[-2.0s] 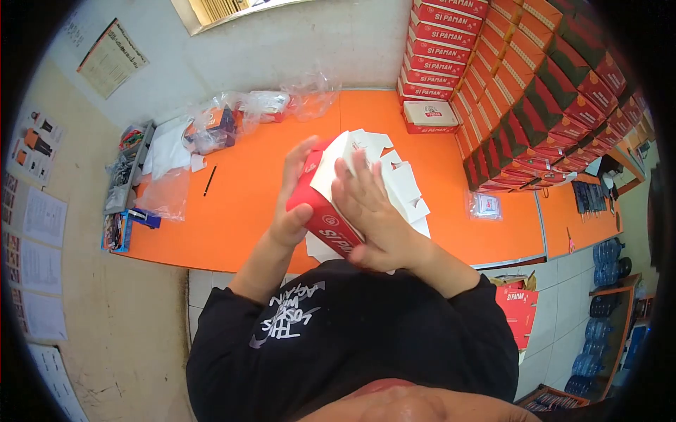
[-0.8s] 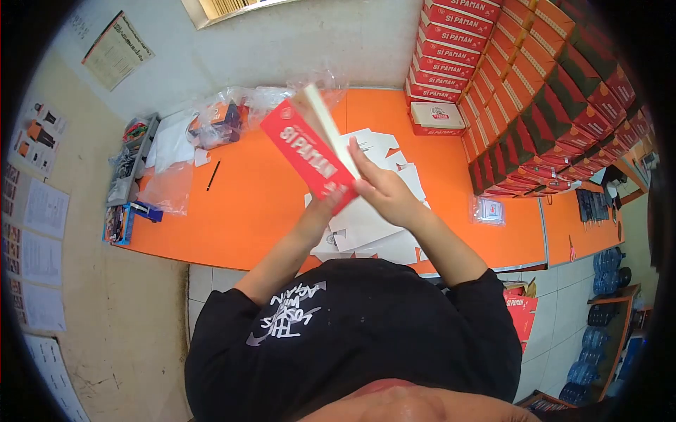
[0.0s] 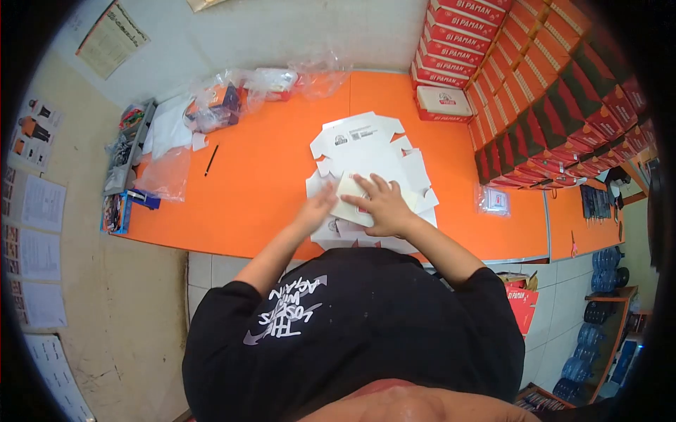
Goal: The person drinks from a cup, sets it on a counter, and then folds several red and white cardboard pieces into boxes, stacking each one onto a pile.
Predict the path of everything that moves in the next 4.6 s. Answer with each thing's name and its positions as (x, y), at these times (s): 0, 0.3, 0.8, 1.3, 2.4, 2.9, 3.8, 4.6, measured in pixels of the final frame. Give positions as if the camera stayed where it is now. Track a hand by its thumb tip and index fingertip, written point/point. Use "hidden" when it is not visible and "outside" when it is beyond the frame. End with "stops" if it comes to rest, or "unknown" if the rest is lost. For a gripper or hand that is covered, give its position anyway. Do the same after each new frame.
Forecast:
red and white cardboard box: (364, 203) (372, 210) (374, 214) (427, 135) (449, 92) stops
red and white cardboard box: (368, 165) (368, 165) (368, 165) (368, 165) (368, 165) (383, 174) (387, 204) (398, 219)
left hand: (332, 195)/(329, 181) (342, 209)/(338, 199) (344, 196)/(340, 190) (394, 128)/(381, 124) (422, 136)/(394, 116) (368, 217)/(353, 189) (347, 181)/(354, 177) (370, 192)/(372, 184)
right hand: (370, 225)/(347, 194) (368, 233)/(348, 204) (403, 207)/(406, 195) (415, 158)/(416, 134) (460, 121)/(453, 123) (422, 182)/(425, 177) (381, 218)/(381, 209) (391, 194)/(388, 189)

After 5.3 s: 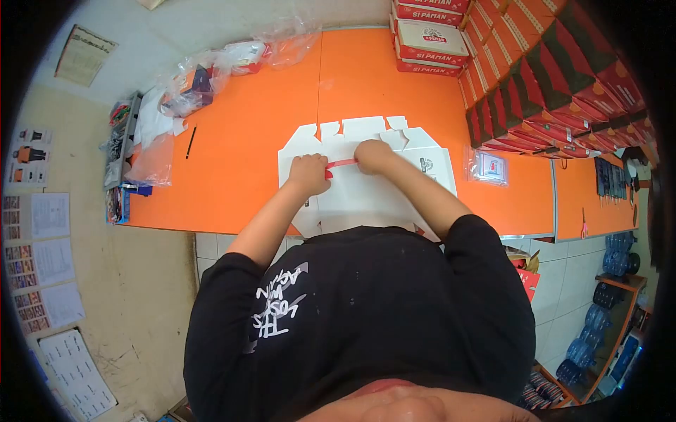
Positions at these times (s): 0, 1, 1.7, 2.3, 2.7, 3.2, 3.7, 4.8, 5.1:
red and white cardboard box: (368, 194) (372, 183) (370, 183) (369, 183) (372, 179) (368, 164) (362, 159) (359, 158) (351, 159)
left hand: (323, 180)/(323, 167) (333, 222)/(339, 210) (335, 221)/(339, 210) (334, 219)/(340, 207) (333, 205)/(336, 200) (341, 201)/(338, 194) (356, 198)/(352, 178) (346, 189)/(348, 184) (349, 189)/(348, 185)
right hand: (366, 163)/(353, 150) (407, 144)/(407, 140) (435, 142)/(435, 137) (429, 179)/(434, 157) (369, 232)/(368, 205) (373, 195)/(371, 186) (396, 209)/(395, 179) (406, 197)/(406, 179) (407, 176)/(405, 169)

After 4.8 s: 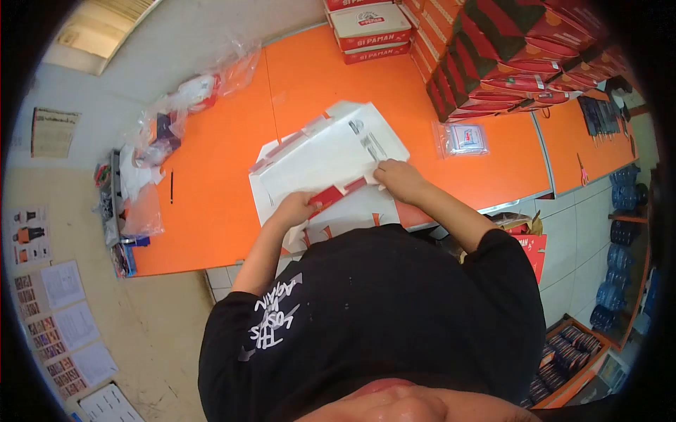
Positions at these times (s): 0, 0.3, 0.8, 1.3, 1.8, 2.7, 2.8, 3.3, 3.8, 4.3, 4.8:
red and white cardboard box: (327, 164) (320, 167) (309, 155) (321, 169) (190, 190) (166, 242) (169, 237) (225, 257) (202, 194) (153, 228) (163, 229)
left hand: (318, 200)/(320, 194) (320, 199)/(320, 195) (309, 149)/(319, 150) (329, 184)/(334, 180) (203, 188)/(200, 158) (215, 203)/(205, 174) (215, 204)/(207, 173) (211, 190)/(205, 162) (271, 236)/(244, 164) (137, 237)/(129, 203) (190, 209)/(170, 192)
right hand: (380, 193)/(376, 175) (377, 171)/(373, 164) (322, 201)/(322, 192) (347, 203)/(344, 197) (278, 192)/(279, 175) (235, 204)/(222, 196) (248, 203)/(232, 187) (249, 213)/(234, 209) (233, 129)/(201, 108) (242, 253)/(218, 257) (223, 222)/(208, 227)

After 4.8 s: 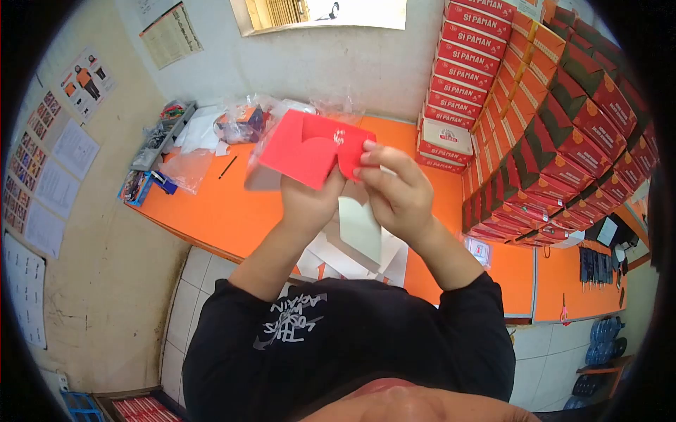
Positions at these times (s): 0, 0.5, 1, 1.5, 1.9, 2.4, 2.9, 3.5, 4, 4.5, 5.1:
red and white cardboard box: (317, 156) (319, 173) (310, 187) (347, 220) (349, 232) (345, 229) (353, 219) (350, 205) (346, 209) (336, 204) (328, 154)
left hand: (344, 159)/(341, 143) (359, 179)/(354, 163) (350, 182)/(342, 177) (329, 243)/(331, 240) (340, 257)/(344, 228) (331, 251)/(342, 231) (338, 232)/(324, 201) (350, 238)/(334, 169) (339, 235)/(333, 168) (287, 193)/(301, 150) (299, 171)/(349, 166)
right hand: (358, 179)/(357, 172) (347, 171)/(351, 161) (349, 180)/(352, 176) (359, 191)/(351, 177) (367, 253)/(359, 228) (368, 246)/(355, 233) (381, 217)/(378, 217) (386, 208)/(369, 193) (365, 223)/(353, 182) (352, 236)/(333, 186) (349, 200)/(330, 180)

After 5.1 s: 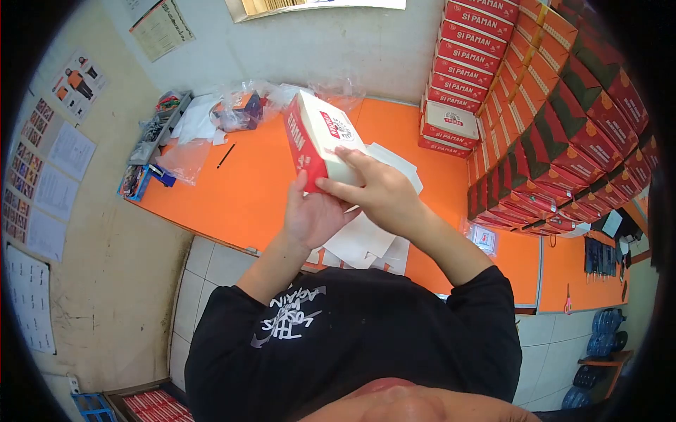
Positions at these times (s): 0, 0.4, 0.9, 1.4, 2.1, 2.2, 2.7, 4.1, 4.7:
red and white cardboard box: (325, 142) (333, 144) (319, 145) (338, 189) (395, 158) (401, 131) (461, 108) (456, 111) (456, 111)
red and white cardboard box: (365, 230) (365, 230) (365, 230) (365, 230) (365, 230) (365, 230) (380, 185) (155, 145) (182, 135)
left hand: (294, 163)/(349, 154) (305, 173)/(351, 167) (346, 209)/(347, 175) (364, 237)/(368, 223) (371, 190)/(373, 146) (376, 166)/(366, 127) (390, 240)/(381, 207) (290, 140)/(296, 122) (348, 164)/(344, 132)
right hand: (349, 192)/(327, 172) (363, 175)/(373, 136) (363, 173)/(354, 138) (360, 216)/(352, 193) (385, 188)/(377, 166) (405, 160)/(402, 136) (448, 126)/(448, 100) (291, 160)/(297, 153) (295, 155)/(307, 131)

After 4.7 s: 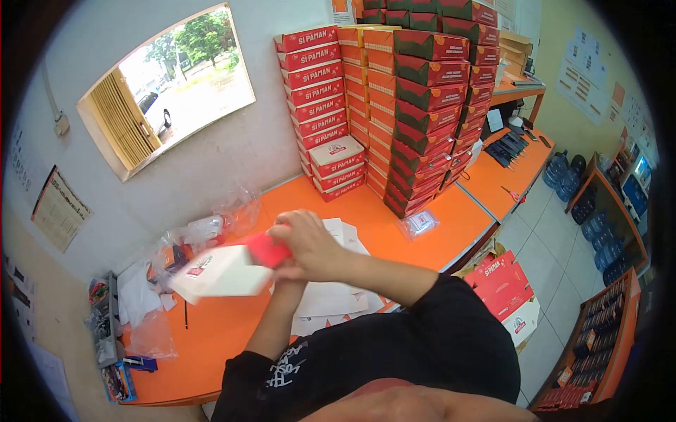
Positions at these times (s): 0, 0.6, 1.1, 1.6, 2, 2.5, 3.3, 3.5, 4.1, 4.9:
red and white cardboard box: (232, 269) (271, 267) (289, 221) (284, 246) (284, 234) (261, 243) (262, 256) (271, 249) (312, 290) (316, 291)
left hand: (310, 241)/(293, 221) (280, 243)/(274, 220) (245, 247)/(255, 221) (245, 242)/(249, 220) (278, 231)/(271, 213) (281, 236)/(272, 221) (286, 256)/(285, 257) (300, 296)/(298, 294) (313, 315)/(311, 291) (300, 308)/(283, 292)
right hand: (279, 256)/(279, 233) (292, 245)/(280, 233) (305, 262)/(290, 246) (283, 245)/(282, 231) (289, 233)/(290, 223) (292, 240)/(285, 221) (288, 247)/(286, 242) (299, 241)/(293, 238) (334, 306)/(316, 290) (342, 278)/(343, 263)

